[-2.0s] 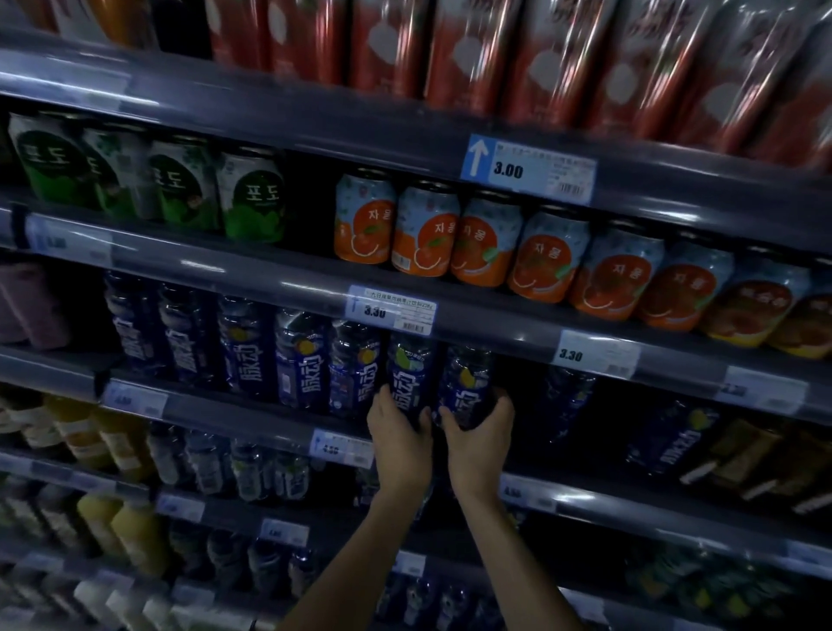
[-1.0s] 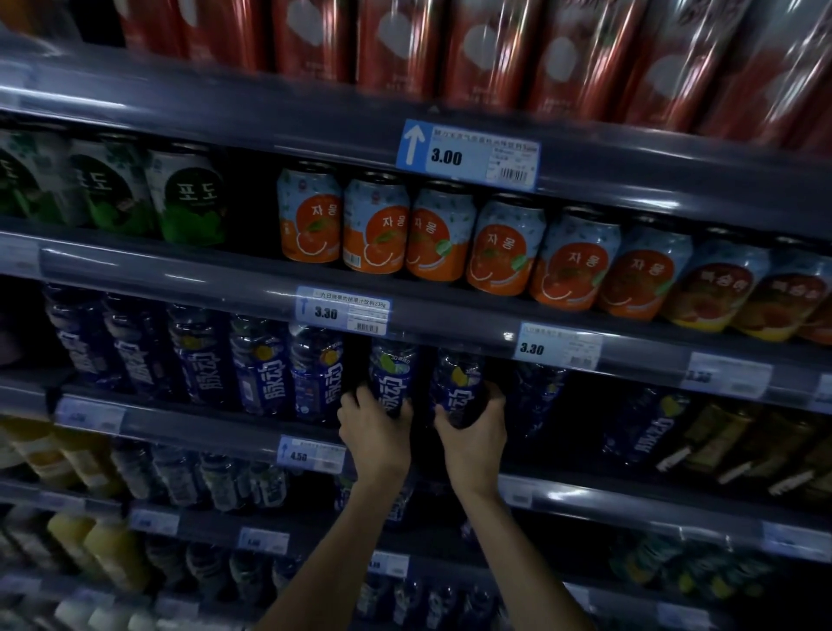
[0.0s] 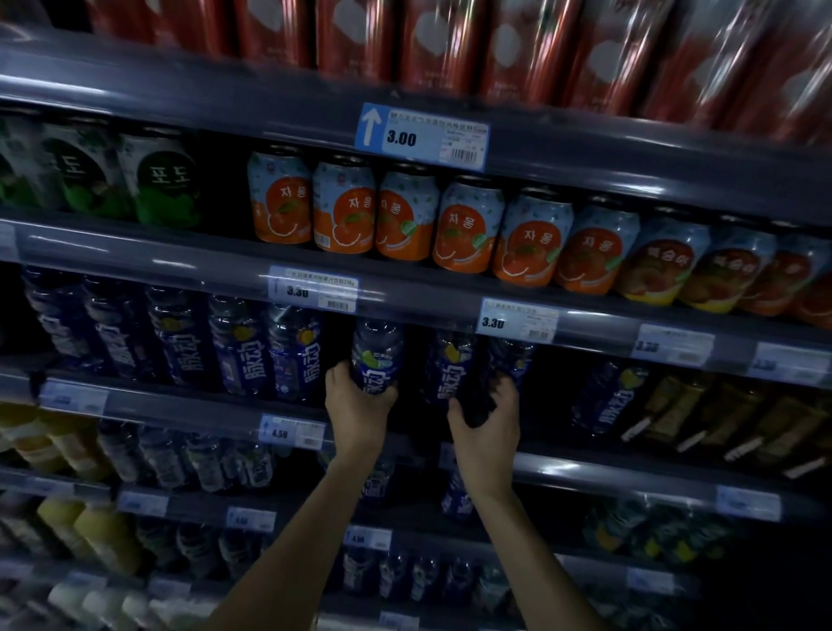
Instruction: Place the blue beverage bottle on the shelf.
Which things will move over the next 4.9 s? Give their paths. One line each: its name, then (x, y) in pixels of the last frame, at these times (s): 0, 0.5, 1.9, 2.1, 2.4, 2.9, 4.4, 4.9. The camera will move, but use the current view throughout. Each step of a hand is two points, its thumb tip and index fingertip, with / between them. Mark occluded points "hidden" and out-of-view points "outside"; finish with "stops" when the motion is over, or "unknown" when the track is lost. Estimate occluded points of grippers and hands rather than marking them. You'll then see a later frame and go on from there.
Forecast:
blue bottle with lime label: (376, 356) (370, 381) (304, 547) (303, 533) (312, 525) (329, 526) (422, 489) (423, 487)
left hand: (394, 384)/(355, 364) (397, 398)/(361, 382) (330, 573)/(293, 552) (326, 559)/(289, 539) (333, 551)/(296, 530) (349, 549)/(318, 527) (429, 497)/(400, 478) (430, 498)/(395, 477)
right hand: (450, 397)/(495, 370) (454, 418)/(496, 388) (370, 555)/(384, 530) (371, 568)/(380, 533) (371, 573)/(379, 530) (381, 555)/(398, 524) (469, 544)/(475, 534) (470, 547)/(476, 536)

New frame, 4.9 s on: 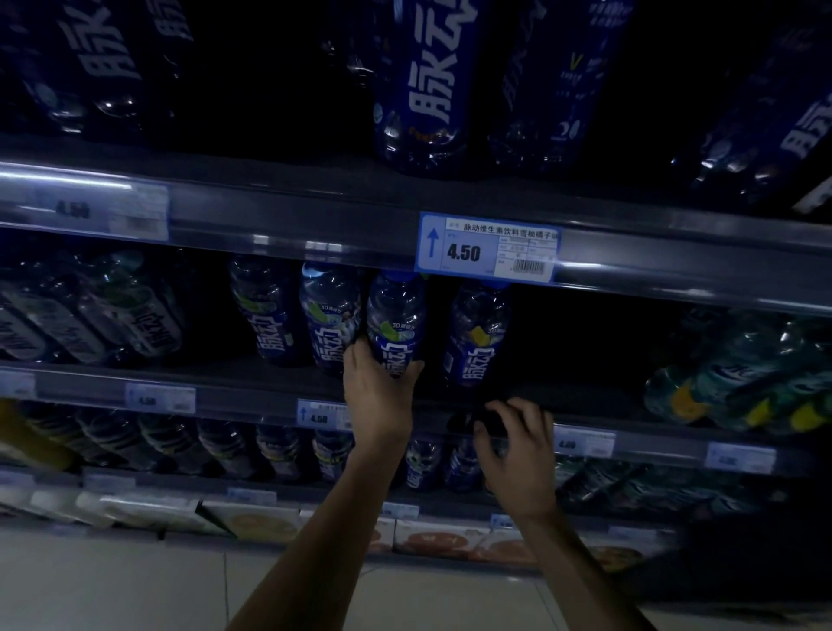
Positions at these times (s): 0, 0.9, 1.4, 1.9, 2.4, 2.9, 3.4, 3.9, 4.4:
blue bottle with lime label: (397, 325) (385, 339) stops
blue bottle with yellow fruit label: (477, 336) (480, 332) (488, 347) (403, 384) (365, 166) (319, 3) outside outside outside
left hand: (419, 359)/(366, 334) (386, 410)/(366, 397) (380, 396)/(363, 381) (295, 345)/(270, 323) (234, 251)/(192, 152) (253, 226)/(222, 148) (116, 160)/(123, 157) (138, 178)/(122, 151) (137, 161)/(127, 148)
right hand: (481, 423)/(489, 410) (449, 353)/(493, 337) (451, 371)/(498, 348) (381, 437)/(441, 380) (308, 307)/(429, 205) (269, 185)/(390, 110) (189, 87)/(319, 43) outside/(379, 12) (200, 12)/outside

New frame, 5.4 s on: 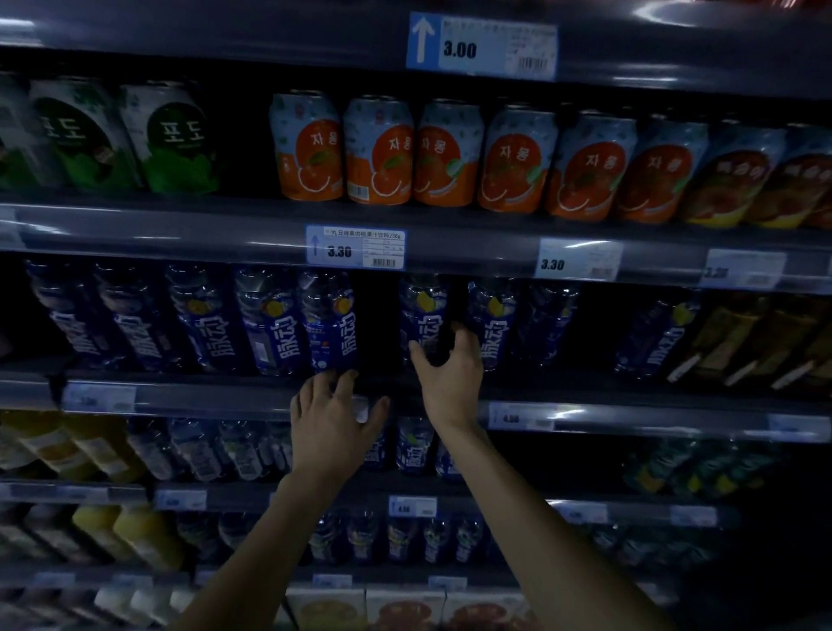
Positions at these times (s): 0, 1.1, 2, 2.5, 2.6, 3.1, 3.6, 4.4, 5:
blue bottle with yellow fruit label: (424, 316) (429, 317) (429, 317) (429, 317) (428, 314) (418, 317) (433, 318) (440, 320) (440, 320)
blue bottle with yellow fruit label: (659, 336) (659, 336) (659, 336) (659, 336) (659, 336) (659, 336) (659, 336) (646, 327) (619, 326)
left hand: (381, 398)/(351, 374) (497, 364)/(465, 331) (493, 361)/(463, 330) (477, 353)/(457, 337) (450, 351)/(430, 340) (437, 338)/(389, 324) (452, 339)/(405, 325) (532, 398)/(505, 369) (523, 412)/(502, 393)
right hand: (415, 339)/(448, 323) (538, 340)/(572, 310) (533, 342)/(558, 314) (524, 340)/(550, 312) (522, 342)/(550, 313) (520, 347)/(553, 319) (521, 348)/(553, 320) (629, 349)/(676, 336) (612, 350)/(650, 339)

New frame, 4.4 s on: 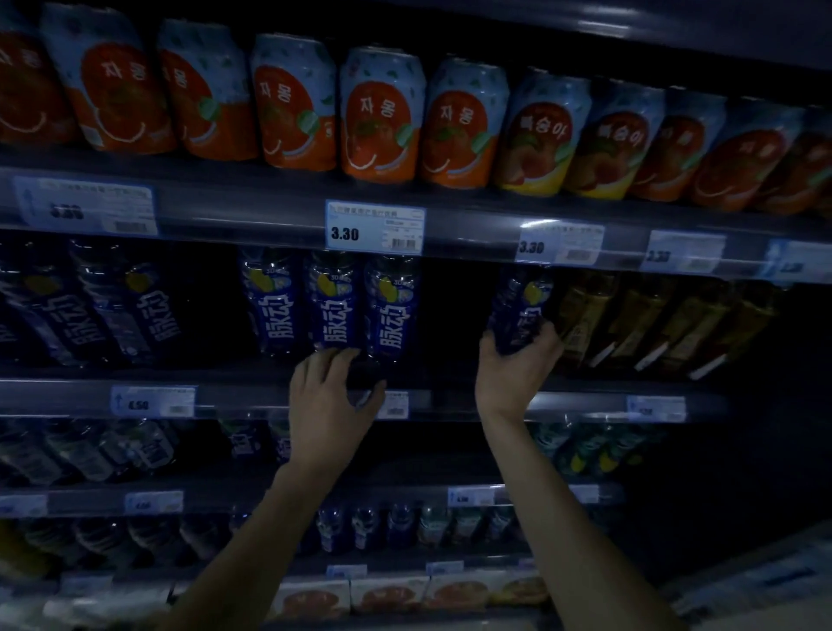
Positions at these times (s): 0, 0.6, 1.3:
blue bottle with yellow fruit label: (520, 308) (496, 307) (454, 308)
left hand: (379, 386)/(354, 354) (374, 401)/(355, 380) (376, 396)/(353, 374)
right hand: (488, 331)/(536, 317) (472, 333)/(513, 320) (429, 335)/(477, 318)

